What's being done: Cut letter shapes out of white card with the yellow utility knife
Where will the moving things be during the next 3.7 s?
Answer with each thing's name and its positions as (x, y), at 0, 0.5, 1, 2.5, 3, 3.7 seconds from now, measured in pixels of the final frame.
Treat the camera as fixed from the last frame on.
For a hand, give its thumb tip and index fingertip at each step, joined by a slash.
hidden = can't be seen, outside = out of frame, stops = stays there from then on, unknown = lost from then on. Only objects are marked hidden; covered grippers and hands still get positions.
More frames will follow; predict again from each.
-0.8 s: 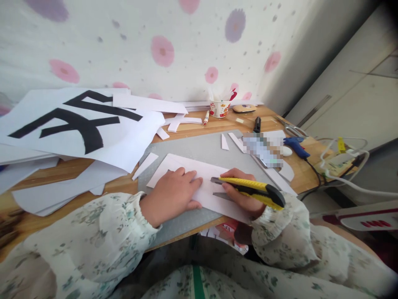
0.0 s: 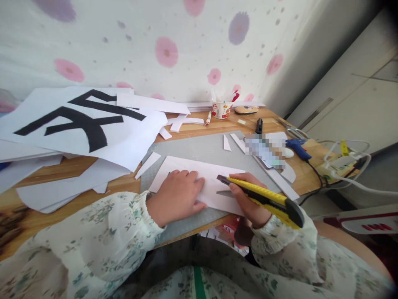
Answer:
yellow utility knife: (261, 196) (253, 195) (248, 208) (268, 208) (243, 203) (259, 181)
white card with a cut-out slot: (201, 184) (200, 184) (200, 183) (207, 184) (198, 175) (197, 179)
left hand: (204, 205)/(201, 186) (205, 206)/(203, 185) (206, 206)/(202, 187) (205, 207)/(205, 184) (198, 194)/(205, 180) (201, 184)/(204, 182)
right hand: (231, 184)/(229, 179) (226, 186)/(223, 182) (224, 193)/(223, 190) (235, 192)/(233, 187) (220, 185)/(222, 182) (220, 170)/(224, 170)

